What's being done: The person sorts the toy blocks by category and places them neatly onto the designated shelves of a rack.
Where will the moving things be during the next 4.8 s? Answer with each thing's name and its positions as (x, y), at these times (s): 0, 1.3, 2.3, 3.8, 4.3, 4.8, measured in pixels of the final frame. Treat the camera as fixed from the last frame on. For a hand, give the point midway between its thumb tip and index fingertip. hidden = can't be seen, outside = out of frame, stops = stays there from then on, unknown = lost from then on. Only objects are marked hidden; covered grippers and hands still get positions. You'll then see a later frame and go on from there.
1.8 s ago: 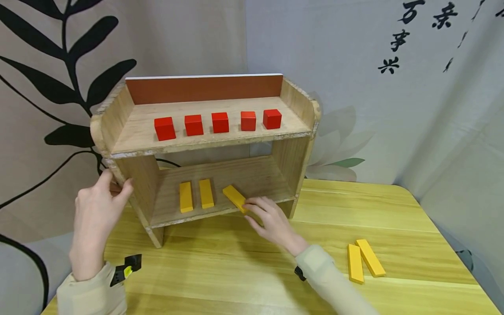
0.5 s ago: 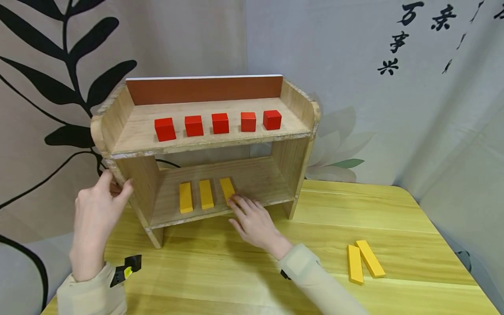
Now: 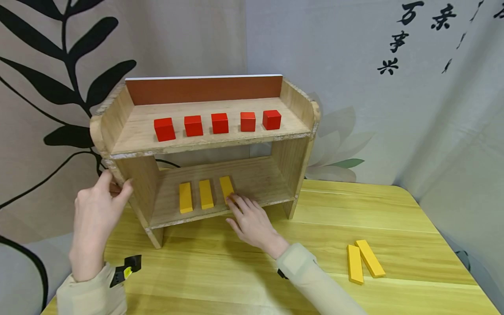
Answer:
yellow rectangular block: (355, 264) (355, 264) (355, 264) (336, 250) (335, 250) (327, 246)
right hand: (222, 208) (230, 212) (313, 216) (335, 244) (337, 248) (331, 246)

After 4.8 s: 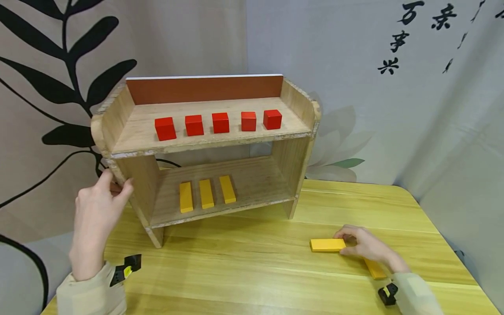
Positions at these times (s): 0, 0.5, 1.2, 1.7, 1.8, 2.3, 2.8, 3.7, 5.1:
yellow rectangular block: (328, 245) (319, 237) (309, 227) (300, 217) (299, 215) (285, 208) (277, 205) (266, 201) (256, 197)
right hand: (331, 246) (323, 239) (315, 230) (305, 221) (304, 219) (292, 213) (281, 210) (269, 208) (250, 211)

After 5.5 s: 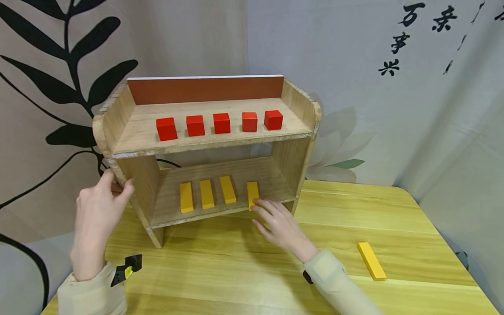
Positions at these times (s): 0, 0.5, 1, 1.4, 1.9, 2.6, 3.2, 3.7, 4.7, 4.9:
yellow rectangular block: (254, 195) (248, 189) stops
yellow rectangular block: (372, 261) (372, 261) (372, 261) (372, 261) (372, 261) (372, 261) (372, 261) (373, 261) (352, 252) (345, 248)
right hand: (247, 214) (243, 208) (243, 206) (245, 206) (271, 212) (321, 222) (349, 237) (357, 246) (351, 249) (347, 248)

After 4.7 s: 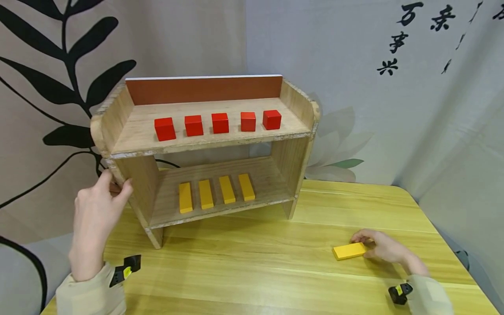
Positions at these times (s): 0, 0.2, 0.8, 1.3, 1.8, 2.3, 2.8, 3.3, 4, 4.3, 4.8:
yellow rectangular block: (350, 251) (343, 247) (323, 235) (311, 222) (300, 211) (283, 205) (276, 199) (269, 193) (266, 192) (264, 188) (263, 184)
right hand: (351, 249) (347, 248) (328, 237) (316, 225) (304, 216) (288, 211) (278, 207) (266, 202) (265, 212) (263, 209) (260, 204)

